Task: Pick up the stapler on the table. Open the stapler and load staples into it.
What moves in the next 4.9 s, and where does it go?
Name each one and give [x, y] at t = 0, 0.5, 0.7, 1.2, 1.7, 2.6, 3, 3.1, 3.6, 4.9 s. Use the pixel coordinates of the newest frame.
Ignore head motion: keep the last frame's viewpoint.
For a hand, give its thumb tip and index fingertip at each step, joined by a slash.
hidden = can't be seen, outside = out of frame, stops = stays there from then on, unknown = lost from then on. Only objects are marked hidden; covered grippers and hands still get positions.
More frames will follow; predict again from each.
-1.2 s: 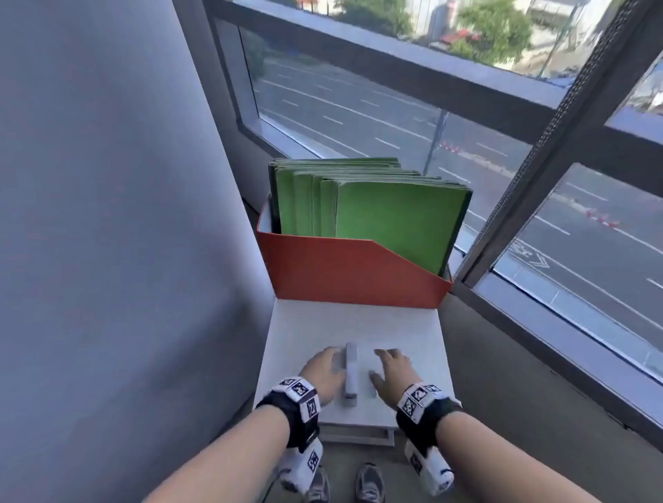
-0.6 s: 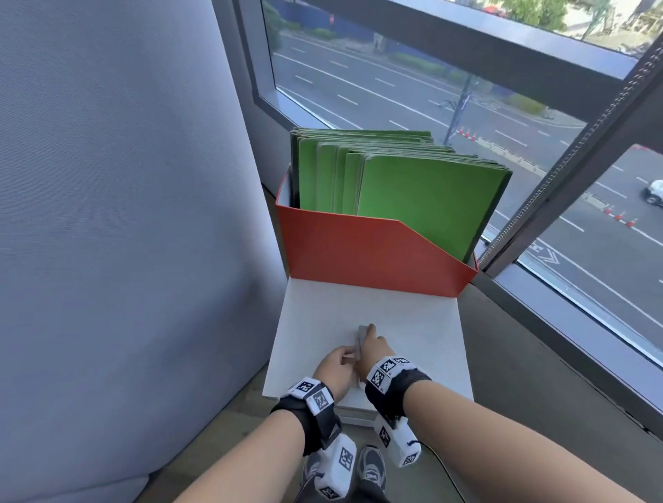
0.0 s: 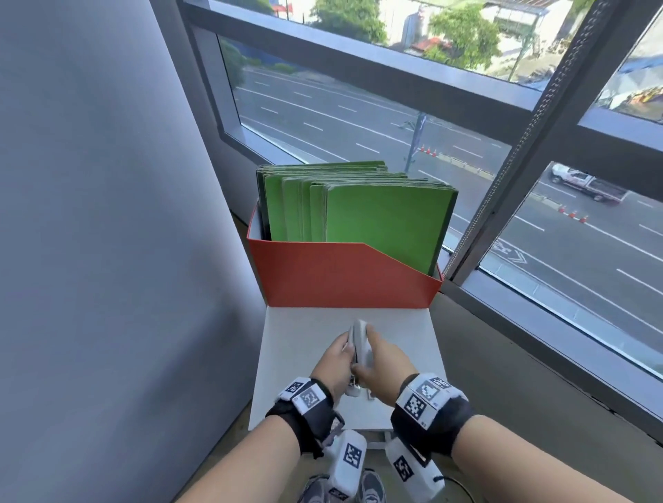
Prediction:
light grey stapler: [358, 353] [343, 349] [338, 344] [351, 320] [328, 328] [307, 329] [310, 328] [310, 328] [308, 332] [337, 341]
strip of staples: [369, 387] [369, 387] [369, 387] [369, 387] [369, 387] [349, 357] [318, 337] [318, 337] hidden hidden
left hand: [351, 342]/[367, 333] [334, 336]/[350, 332] [331, 333]/[345, 327] [337, 327]/[351, 324] [325, 330]/[333, 335] [308, 330]/[315, 332] [311, 329]/[318, 330] [311, 328]/[317, 329] [310, 334]/[315, 331] [334, 342]/[341, 344]
right hand: [357, 363]/[366, 322] [358, 332]/[365, 340] [355, 306]/[362, 311] [357, 265]/[367, 270] [372, 373]/[375, 361] [348, 345]/[347, 346] [317, 323]/[319, 323] [316, 323]/[317, 322] [311, 333]/[313, 329] [340, 278]/[343, 284]

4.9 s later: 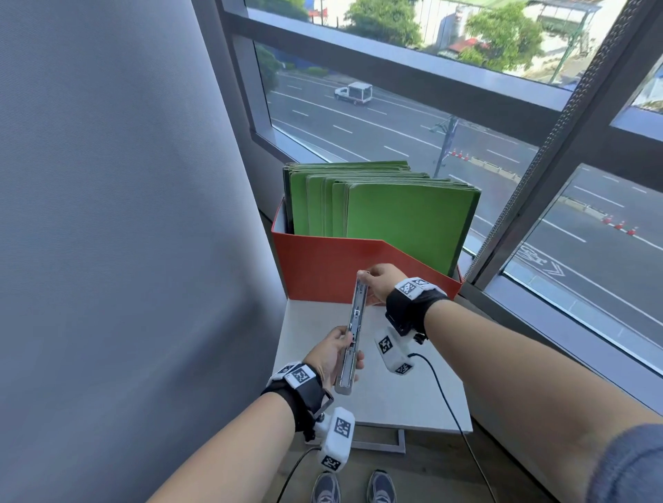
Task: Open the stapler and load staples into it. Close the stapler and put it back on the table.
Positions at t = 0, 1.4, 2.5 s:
light grey stapler: [352, 334] [355, 333] [310, 319]
left hand: [349, 335]/[356, 337] [365, 322]/[360, 313] [305, 317]/[317, 311]
right hand: [359, 274]/[361, 280] [358, 337]/[361, 328] [304, 314]/[311, 310]

